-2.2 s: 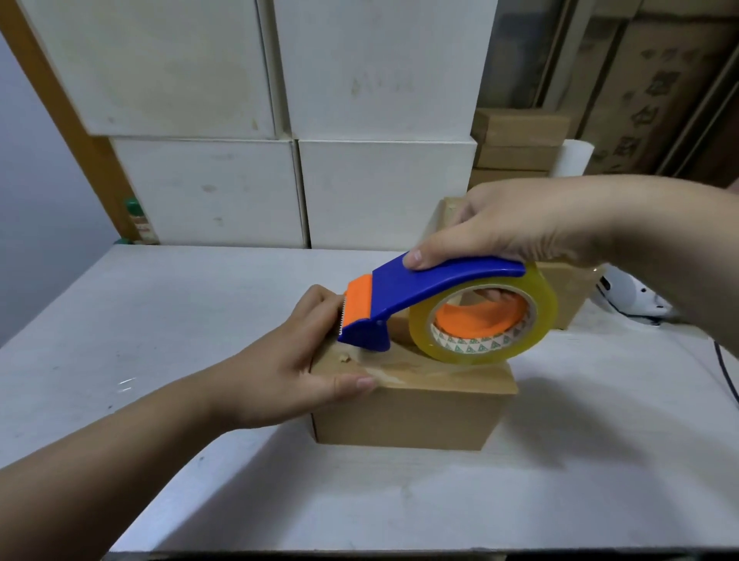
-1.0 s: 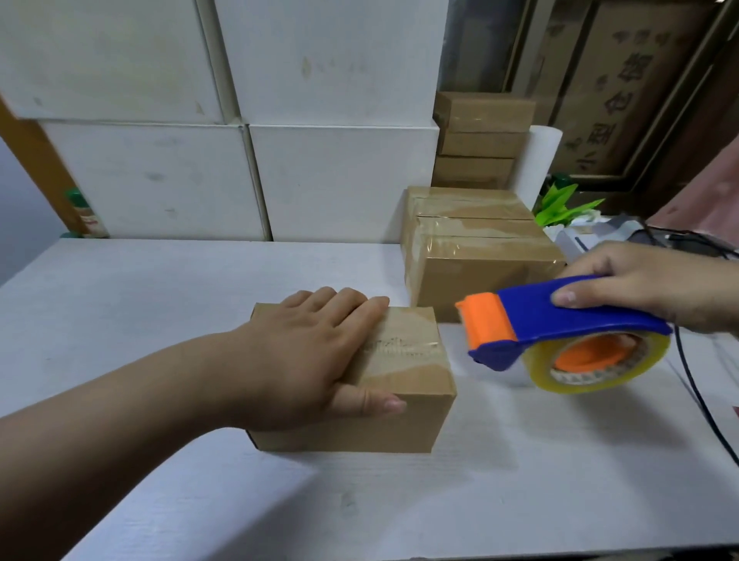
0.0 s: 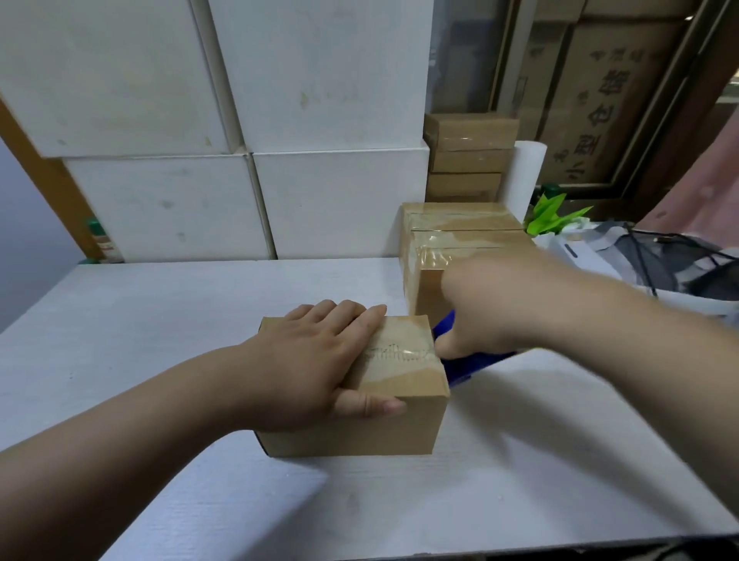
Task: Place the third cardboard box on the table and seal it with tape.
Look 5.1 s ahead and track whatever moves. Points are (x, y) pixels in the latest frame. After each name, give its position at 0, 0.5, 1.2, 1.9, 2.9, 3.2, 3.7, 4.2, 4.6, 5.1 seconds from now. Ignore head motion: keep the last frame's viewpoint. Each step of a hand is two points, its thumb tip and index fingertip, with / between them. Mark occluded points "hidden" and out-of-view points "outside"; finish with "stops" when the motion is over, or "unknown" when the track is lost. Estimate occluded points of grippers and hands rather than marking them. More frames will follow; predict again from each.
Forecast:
small brown cardboard box: (352, 382) (316, 410) (327, 389) (323, 388) (323, 388) (323, 388) (323, 388) (330, 382) (330, 380) (332, 407)
blue and orange tape dispenser: (473, 349) (453, 291) (436, 319) (418, 356) (481, 391) (468, 402) (466, 409) (497, 414) (483, 391) (493, 335)
left hand: (399, 400)/(389, 300) (352, 328)/(352, 284) (359, 463)/(367, 360) (310, 305)/(316, 329) (276, 352)/(259, 399) (278, 360)/(258, 407) (253, 362)/(249, 352) (379, 446)/(351, 364) (380, 441)/(355, 360) (400, 487)/(368, 403)
right hand: (436, 337)/(477, 322) (430, 234)/(448, 283) (456, 257)/(424, 278) (460, 316)/(426, 354) (472, 350)/(477, 387) (460, 378)/(469, 402) (467, 396)/(468, 410) (495, 396)/(513, 427) (419, 355)/(453, 378) (434, 312)/(500, 332)

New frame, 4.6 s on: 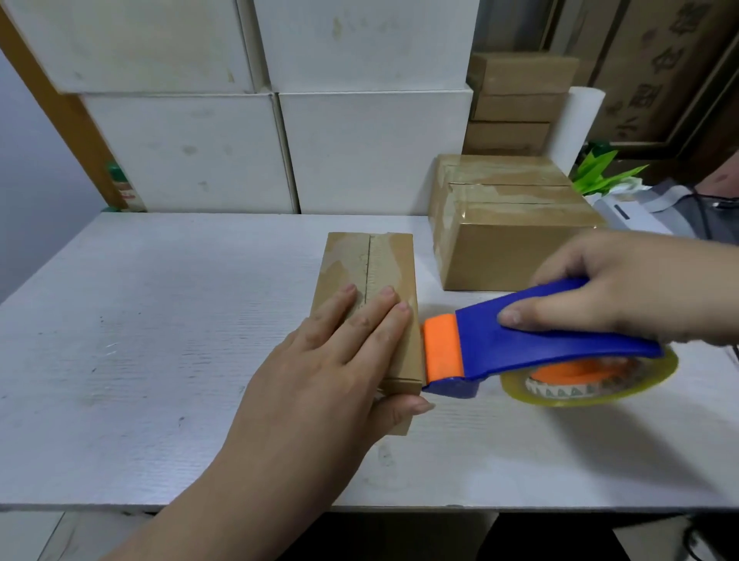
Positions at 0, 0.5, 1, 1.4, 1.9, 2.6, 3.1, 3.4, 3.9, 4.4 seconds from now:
small brown cardboard box: (364, 333) (367, 359) (373, 369) (373, 369) (373, 369) (373, 369) (373, 369) (373, 369) (367, 366) (373, 369)
blue and orange tape dispenser: (548, 345) (559, 286) (521, 203) (493, 215) (540, 235) (538, 239) (531, 243) (516, 263) (486, 261) (466, 272)
left hand: (421, 394)/(392, 313) (444, 440)/(407, 357) (377, 120)/(408, 166) (363, 200)/(359, 182) (302, 228)/(295, 232) (315, 230)/(309, 234) (314, 237)/(306, 230) (313, 250)/(312, 249) (327, 262)/(338, 247) (330, 267)/(349, 268)
right hand: (483, 301)/(506, 332) (495, 258)/(562, 285) (639, 148)/(524, 236) (548, 122)/(475, 209) (548, 165)/(512, 225) (527, 179)/(517, 233) (525, 184)/(508, 235) (505, 214)/(492, 251) (455, 223)/(464, 254) (423, 259)/(478, 251)

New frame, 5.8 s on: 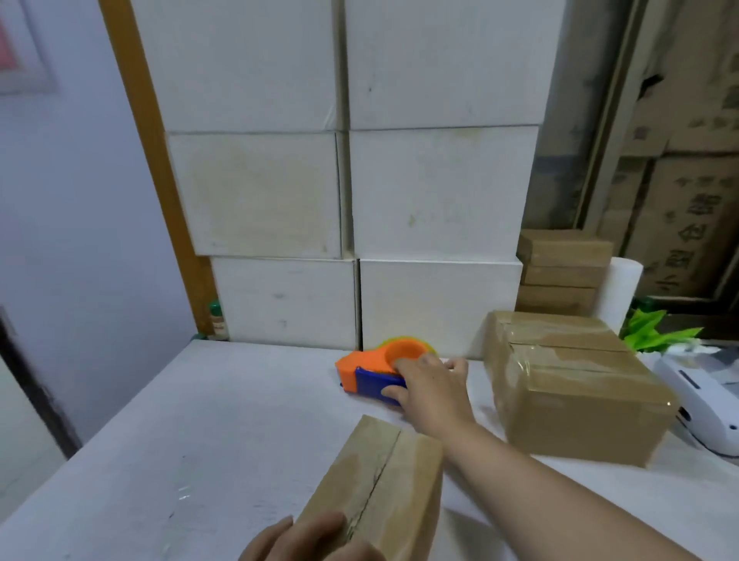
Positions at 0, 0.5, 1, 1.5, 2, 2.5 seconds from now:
small brown cardboard box: hidden hidden hidden (646, 489) (629, 484) (621, 480)

